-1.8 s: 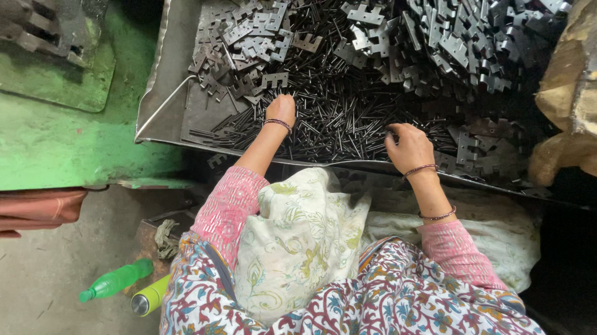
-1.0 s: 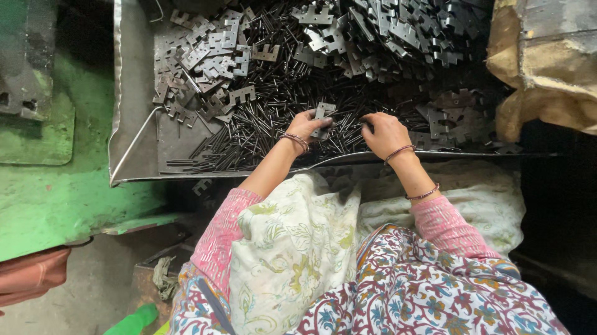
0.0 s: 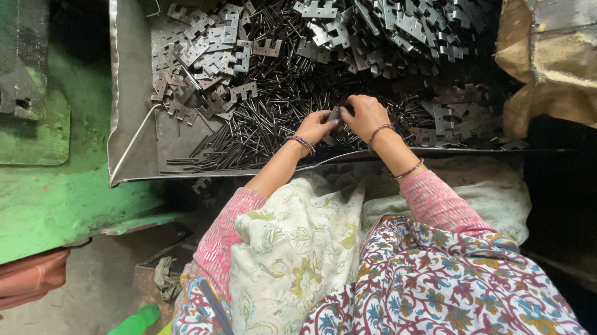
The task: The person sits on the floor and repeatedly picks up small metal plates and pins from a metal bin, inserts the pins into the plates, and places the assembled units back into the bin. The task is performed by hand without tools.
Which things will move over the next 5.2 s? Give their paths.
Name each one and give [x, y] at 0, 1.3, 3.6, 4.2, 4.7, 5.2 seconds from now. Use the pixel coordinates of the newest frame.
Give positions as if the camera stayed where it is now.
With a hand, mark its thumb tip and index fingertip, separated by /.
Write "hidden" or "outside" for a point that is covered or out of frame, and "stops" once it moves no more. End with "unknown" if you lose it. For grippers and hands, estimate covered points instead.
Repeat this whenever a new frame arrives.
notched metal hinge plate: [335, 114] [322, 108] hidden hidden hidden hidden
notched metal hinge plate: [243, 91] [243, 91] [243, 91] [248, 93] [270, 96] [294, 100]
left hand: [339, 121]/[342, 119] [323, 106]/[326, 107] [280, 106]/[282, 103] [254, 100]/[246, 91] [294, 113]/[295, 109] [298, 134]/[298, 125]
right hand: [341, 109]/[347, 107] [368, 114]/[358, 109] unknown

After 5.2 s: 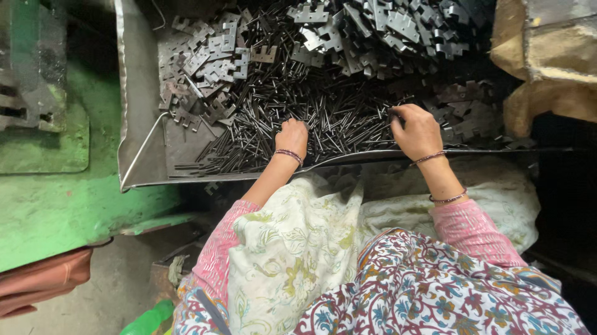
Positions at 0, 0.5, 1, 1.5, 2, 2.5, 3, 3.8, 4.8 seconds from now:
notched metal hinge plate: [291, 105] [316, 108] [321, 114] [317, 111] [313, 112] [318, 114] [317, 114] [308, 113] [308, 98]
dark notched hinge plate: hidden hidden hidden hidden [340, 116] [349, 113] [324, 129] [316, 126] [310, 112]
left hand: [297, 139]/[297, 130] [321, 114]/[318, 106] [326, 123]/[323, 112] [323, 118]/[319, 111] [325, 123]/[320, 111] [325, 122]/[320, 110] [322, 118]/[322, 110] [317, 115]/[317, 106] [312, 106]/[308, 93]
right hand: [394, 116]/[392, 109] [423, 104]/[423, 95] [406, 87]/[408, 80] [400, 92]/[402, 82] [353, 113]/[351, 101] [353, 119]/[352, 112] [327, 139]/[320, 108] [323, 139]/[314, 105] [336, 122]/[339, 109]

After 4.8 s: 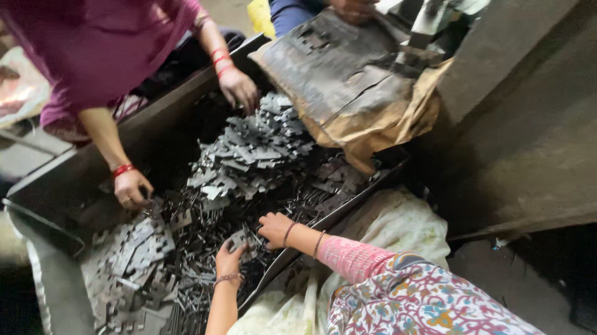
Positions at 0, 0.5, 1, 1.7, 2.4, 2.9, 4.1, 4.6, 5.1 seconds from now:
notched metal hinge plate: [241, 240] [241, 239] [243, 233] [244, 249] [245, 257] [246, 257] [242, 246] hidden hidden
dark notched hinge plate: [247, 250] [247, 249] [249, 245] [252, 260] [252, 269] [255, 267] [249, 250] hidden hidden
thin metal pin: hidden hidden hidden [269, 235] [272, 247] [257, 248] hidden hidden hidden
left hand: [246, 244]/[239, 236] [247, 234]/[241, 227] [248, 230]/[241, 222] [250, 254]/[245, 244] [248, 261]/[245, 253] [245, 262]/[244, 252] [243, 251]/[243, 238] [249, 251]/[251, 242] [236, 258]/[237, 250]
right hand: [271, 247]/[267, 236] [269, 237]/[262, 226] [270, 207]/[263, 205] [279, 237]/[274, 231] [283, 246]/[273, 238] [261, 252]/[259, 245] [251, 254]/[243, 236] [343, 88]/[337, 80] [290, 169]/[283, 164]

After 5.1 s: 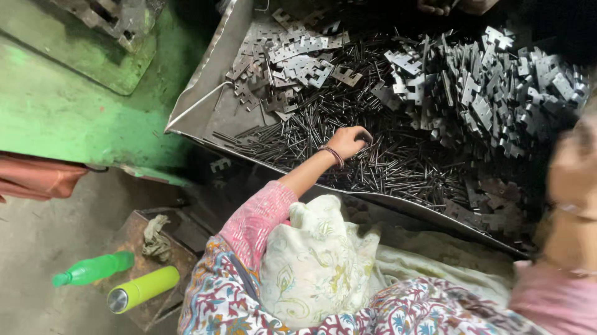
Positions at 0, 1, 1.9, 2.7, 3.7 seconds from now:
left hand: [364, 139]/[370, 135] [312, 97]/[308, 93] [345, 111]/[344, 108] [391, 140]/[392, 140] [394, 144]/[394, 141]
right hand: [560, 138]/[562, 125] [418, 180]/[418, 174] [420, 176]/[422, 170] [427, 180]/[428, 174] [479, 182]/[489, 183]

